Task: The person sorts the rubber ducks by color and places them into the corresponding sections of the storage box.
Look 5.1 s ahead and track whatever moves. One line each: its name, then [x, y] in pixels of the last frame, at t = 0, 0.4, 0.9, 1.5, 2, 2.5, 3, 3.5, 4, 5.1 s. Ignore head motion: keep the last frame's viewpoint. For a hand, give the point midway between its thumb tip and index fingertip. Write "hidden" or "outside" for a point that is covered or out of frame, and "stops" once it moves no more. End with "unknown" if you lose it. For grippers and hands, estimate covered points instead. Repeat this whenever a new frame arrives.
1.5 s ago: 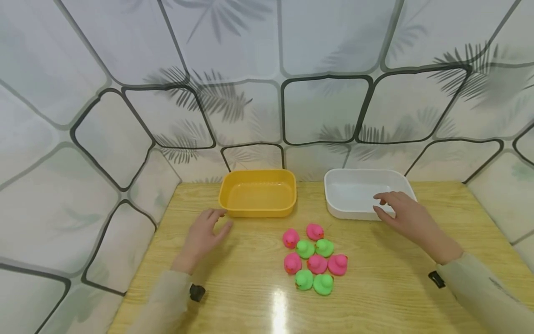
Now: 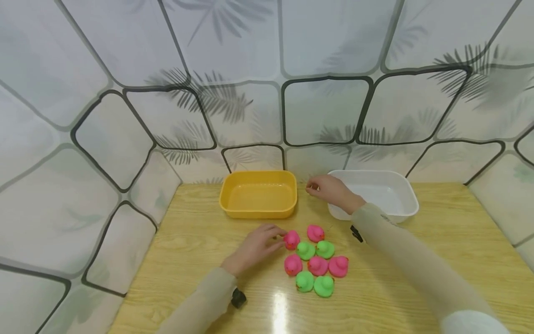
pink rubber duck: [291, 240] [291, 240] [292, 240] [290, 244] [287, 245] [276, 239] [259, 212] [248, 189] [242, 186] [244, 190]
left hand: [287, 239] [293, 238] [293, 237] [288, 239] [289, 244] [278, 237] [260, 210] [249, 187] [244, 184] [245, 188]
right hand: [307, 191] [298, 191] [295, 185] stops

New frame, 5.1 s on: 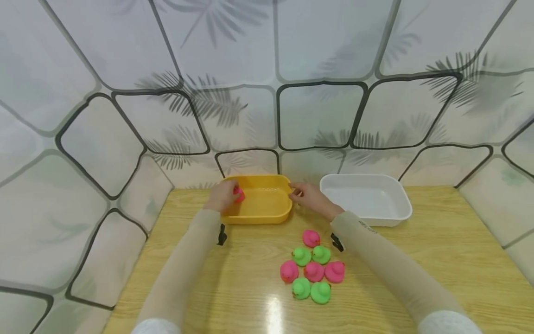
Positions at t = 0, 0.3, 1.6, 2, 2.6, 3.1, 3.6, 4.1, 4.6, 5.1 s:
pink rubber duck: [289, 272] [289, 272] [289, 272] [289, 272] [289, 273] [287, 273] [279, 273] [266, 251] [249, 219] [237, 198]
left hand: [239, 193] [240, 189] [274, 245] [282, 260] [290, 270] [288, 273] [283, 272] [268, 250] [251, 218] [238, 197]

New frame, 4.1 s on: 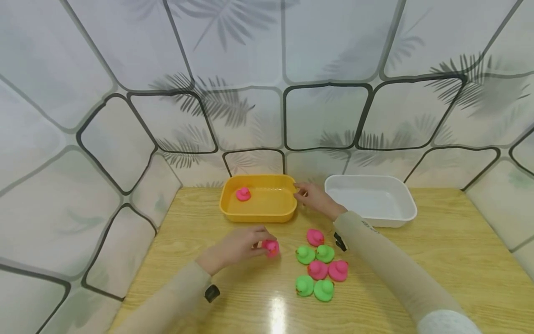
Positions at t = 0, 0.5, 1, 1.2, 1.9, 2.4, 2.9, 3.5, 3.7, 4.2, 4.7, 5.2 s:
pink rubber duck: [271, 248] [255, 216] [244, 196] [241, 197] [241, 205] stops
left hand: [273, 247] [256, 216] [244, 195] [243, 195] [243, 203] [244, 201] [242, 201] [249, 202] [255, 209] [270, 229] [292, 251] [308, 264]

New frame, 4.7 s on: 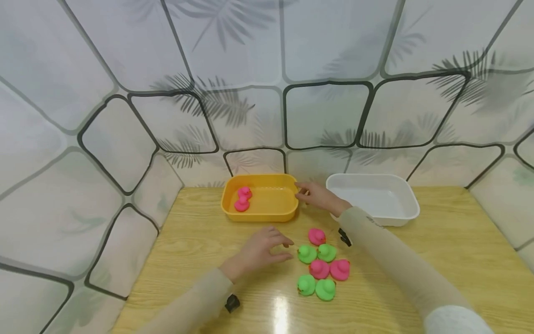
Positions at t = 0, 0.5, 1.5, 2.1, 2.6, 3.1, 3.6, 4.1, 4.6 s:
pink rubber duck: [320, 269] [320, 269] [321, 269] [310, 253] [279, 212] [264, 185] [261, 191] stops
left hand: [293, 251] [309, 264] [318, 268] [307, 250] [276, 209] [262, 183] [259, 186] [259, 190] [255, 191]

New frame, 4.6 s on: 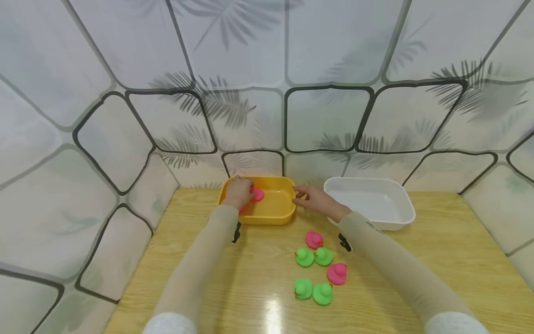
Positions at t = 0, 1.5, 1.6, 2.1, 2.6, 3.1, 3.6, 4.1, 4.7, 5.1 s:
pink rubber duck: [314, 240] [314, 240] [314, 240] [314, 240] [316, 240] [314, 241] [307, 237] [289, 213] [262, 197] [256, 202]
left hand: [252, 193] [298, 232] [300, 235] [313, 238] [317, 238] [317, 238] [312, 235] [291, 211] [265, 195] [260, 200]

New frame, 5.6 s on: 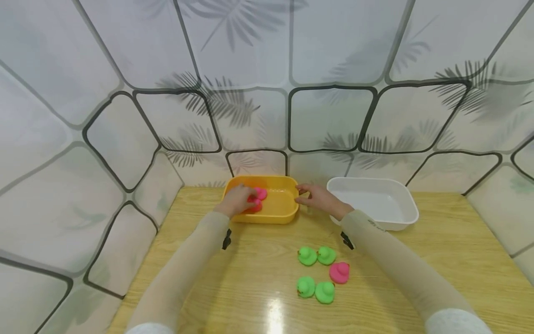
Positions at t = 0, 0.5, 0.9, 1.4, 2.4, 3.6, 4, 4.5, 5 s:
pink rubber duck: [340, 273] [340, 273] [340, 273] [340, 273] [340, 273] [340, 271] [334, 261] [305, 234] [277, 200]
left hand: [259, 202] [256, 200] [257, 198] [278, 219] [334, 266] [343, 265] [335, 258] [307, 231] [279, 198]

